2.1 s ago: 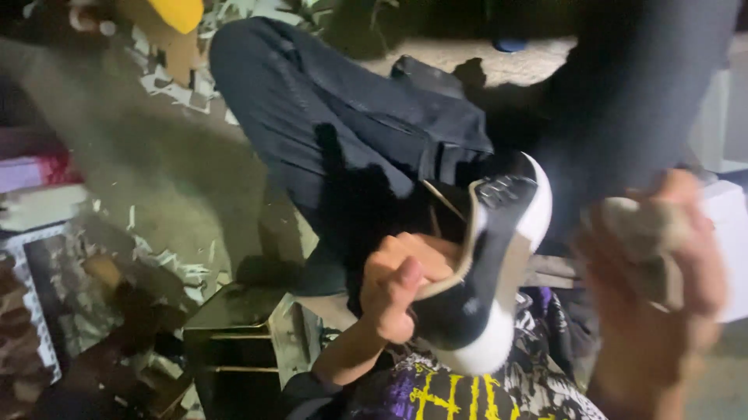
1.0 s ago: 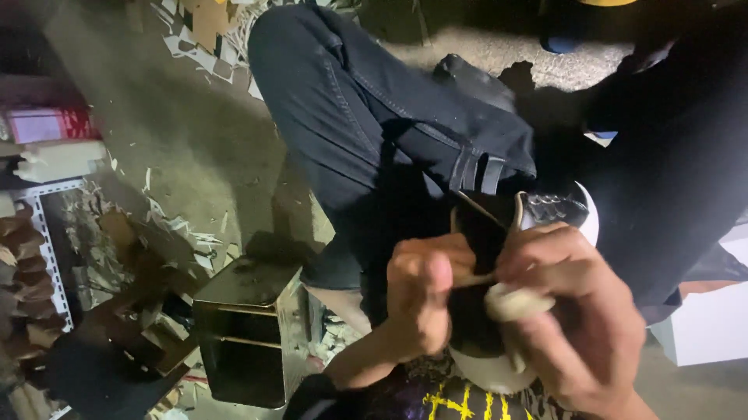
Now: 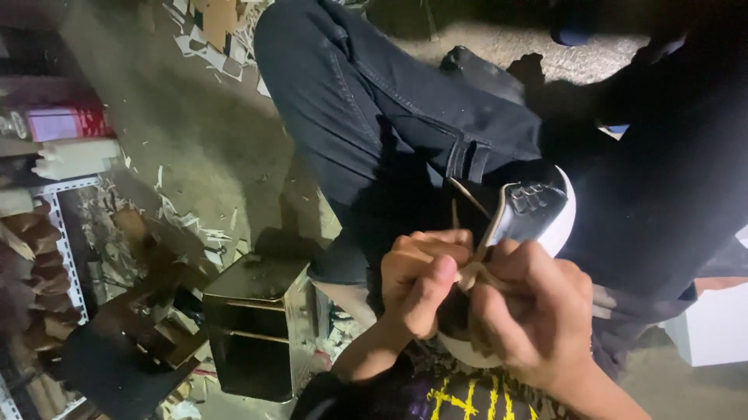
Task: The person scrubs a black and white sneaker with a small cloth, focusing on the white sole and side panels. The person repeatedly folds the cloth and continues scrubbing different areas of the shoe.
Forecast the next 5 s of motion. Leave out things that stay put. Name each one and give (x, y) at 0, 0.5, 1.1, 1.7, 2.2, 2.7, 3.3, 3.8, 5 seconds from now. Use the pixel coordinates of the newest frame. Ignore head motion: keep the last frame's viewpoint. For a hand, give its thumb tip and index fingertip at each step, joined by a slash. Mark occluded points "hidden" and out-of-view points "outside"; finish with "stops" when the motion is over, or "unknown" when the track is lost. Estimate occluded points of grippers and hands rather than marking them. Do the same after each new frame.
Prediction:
black sneaker with white sole: (505, 245) (519, 249) (518, 252) (514, 250) (517, 254) (484, 260) (506, 244) (509, 240) (536, 293)
small beige cloth: (477, 278) (480, 318) (476, 321) (475, 309) (501, 285) (539, 252) (474, 297) (479, 297) (674, 331)
left hand: (452, 269)/(442, 303) (463, 262)/(434, 299) (461, 261)/(436, 300) (458, 258)/(434, 296) (462, 266)/(439, 300) (410, 274)/(432, 287) (441, 265)/(430, 288) (436, 260)/(413, 275) (423, 275)/(408, 296)
right hand: (476, 283)/(490, 311) (476, 305)/(499, 329) (469, 311)/(497, 328) (475, 292)/(497, 314) (482, 279)/(504, 304) (525, 239)/(531, 250) (475, 271)/(489, 290) (470, 275)/(492, 293) (619, 301)/(644, 310)

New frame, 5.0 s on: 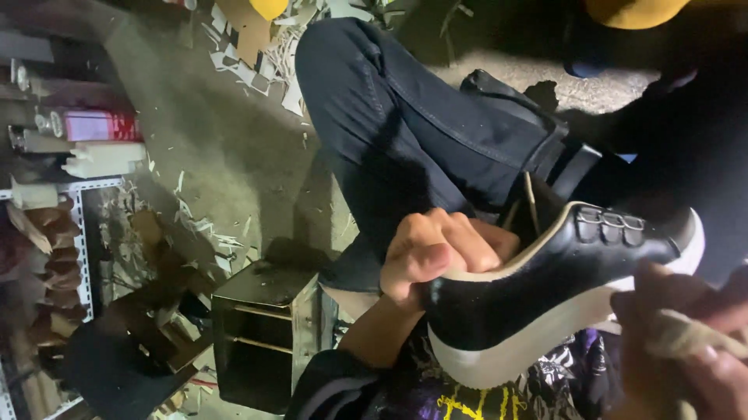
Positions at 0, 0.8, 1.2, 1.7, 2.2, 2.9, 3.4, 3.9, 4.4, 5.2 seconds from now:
black sneaker with white sole: (555, 280) (539, 275) (546, 250) (558, 245) (559, 233) (549, 235) (535, 237) (529, 260) (525, 254) (542, 238)
small beige cloth: (687, 338) (647, 324) (701, 321) (653, 319) (628, 259) (610, 293) (588, 292) (627, 327) (630, 313) (610, 269)
left hand: (451, 257)/(431, 284) (466, 228)/(459, 260) (489, 296)/(530, 264) (523, 303)/(559, 271) (562, 306)/(578, 275) (544, 300)/(530, 243) (531, 309)/(513, 242) (500, 310)/(501, 231) (526, 305)/(519, 253) (548, 300)/(547, 243)
right hand: (633, 309)/(657, 317) (654, 304)/(656, 302) (717, 306)/(708, 303) (639, 298)/(674, 323) (617, 262)/(647, 290) (596, 274)/(640, 304) (581, 280)/(621, 310) (614, 316)/(626, 320) (609, 290)/(631, 304) (614, 248)/(635, 270)

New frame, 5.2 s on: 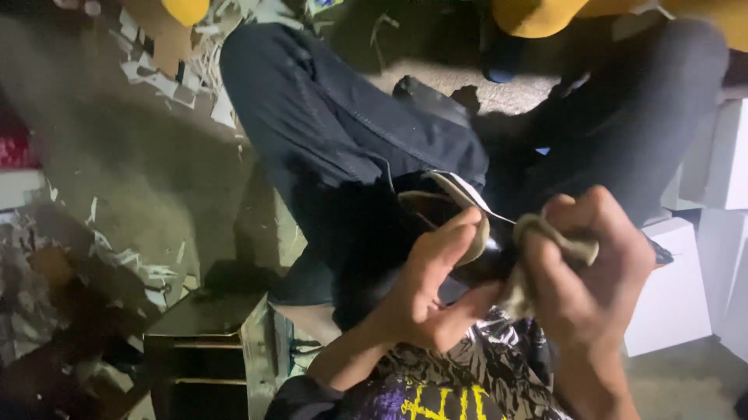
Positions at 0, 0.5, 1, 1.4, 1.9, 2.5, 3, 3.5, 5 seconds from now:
black sneaker with white sole: (479, 228) (497, 167) (453, 148) (440, 156) (439, 145) (447, 148) (433, 158) (429, 141) (438, 136)
small beige cloth: (540, 251) (690, 200) (468, 125) (464, 197) (454, 214) (583, 138) (520, 169) (445, 172) (441, 185)
left hand: (491, 286)/(484, 230) (433, 172)/(460, 120) (432, 116)/(449, 81) (407, 114)/(425, 81) (399, 108)/(423, 82) (397, 112)/(426, 79) (413, 153)/(401, 118) (417, 185)/(409, 141) (435, 175)/(434, 142)
right hand: (541, 231)/(560, 249) (694, 163)/(686, 191) (469, 91)/(484, 106) (463, 180)/(468, 184) (453, 197)/(466, 214) (597, 109)/(605, 125) (523, 150)/(526, 167) (433, 164)/(443, 163) (446, 156)/(452, 170)

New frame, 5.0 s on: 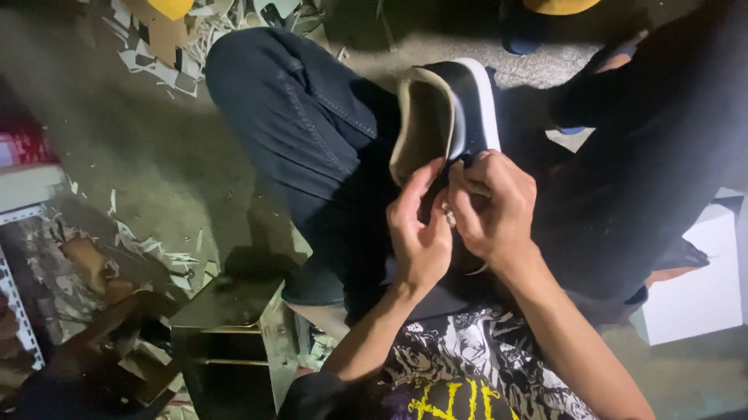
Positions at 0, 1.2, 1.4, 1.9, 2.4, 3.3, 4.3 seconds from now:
black sneaker with white sole: (450, 152) (450, 144) (453, 168) (446, 157) (448, 152) (464, 151) (464, 151)
small beige cloth: (453, 204) (467, 176) (551, 162) (467, 194) (457, 187) (514, 187) (530, 199)
left hand: (446, 193)/(445, 159) (446, 192)/(446, 161) (450, 191)/(444, 160) (440, 190)/(430, 158) (433, 191)/(431, 161) (479, 187)/(495, 153) (508, 214)/(485, 174)
right hand: (459, 172)/(466, 187) (463, 153)/(468, 162) (539, 123)/(539, 143) (449, 192)/(455, 180) (443, 178)/(448, 177) (518, 166)/(515, 148) (601, 171)/(611, 150)

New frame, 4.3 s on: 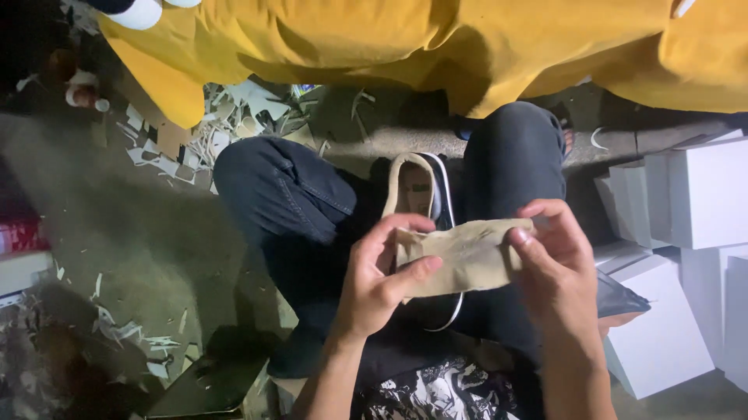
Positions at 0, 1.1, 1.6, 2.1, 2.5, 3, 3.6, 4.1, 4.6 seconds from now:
small beige cloth: (465, 254) (481, 226) (483, 232) (490, 234) (487, 234) (513, 282) (491, 318) (498, 280) (499, 302)
left hand: (447, 267)/(428, 236) (480, 239)/(475, 216) (482, 258)/(447, 220) (486, 265)/(496, 242) (478, 268)/(479, 232) (480, 287)/(478, 263) (451, 291)/(470, 292) (469, 276)/(478, 242) (475, 289)/(491, 277)
right hand: (514, 230)/(519, 213) (477, 271)/(481, 231) (489, 280)/(508, 223) (495, 267)/(471, 260) (502, 270)/(513, 289) (523, 290)/(542, 272) (531, 291)/(504, 293) (519, 281)/(519, 280) (528, 284)/(512, 304)

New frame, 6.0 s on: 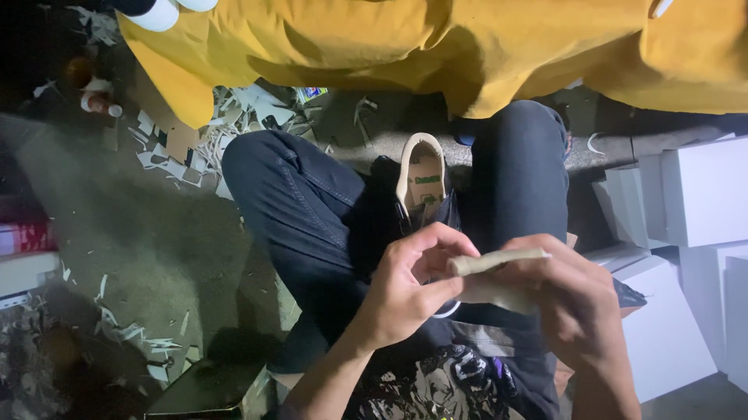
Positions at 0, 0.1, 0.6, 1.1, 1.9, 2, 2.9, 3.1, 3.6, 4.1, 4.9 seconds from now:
small beige cloth: (497, 274) (493, 276) (498, 264) (498, 277) (511, 249) (508, 232) (484, 256) (488, 253) (470, 249) (476, 246) (451, 204)
left hand: (469, 279)/(478, 259) (473, 286)/(477, 258) (474, 274)/(474, 251) (454, 277)/(470, 280) (484, 274)/(490, 262) (484, 263)/(488, 240) (491, 271)/(485, 241) (490, 272)/(495, 252) (474, 259)/(459, 222) (475, 256)/(455, 227) (448, 203)/(438, 195)
right hand: (536, 272)/(507, 282) (532, 284)/(496, 277) (525, 270)/(518, 262) (528, 283)/(513, 291) (526, 262)/(567, 230) (538, 272)/(565, 250) (496, 270)/(474, 258) (501, 268)/(461, 262) (474, 264)/(461, 262) (474, 255)/(463, 248) (458, 242)/(458, 236)

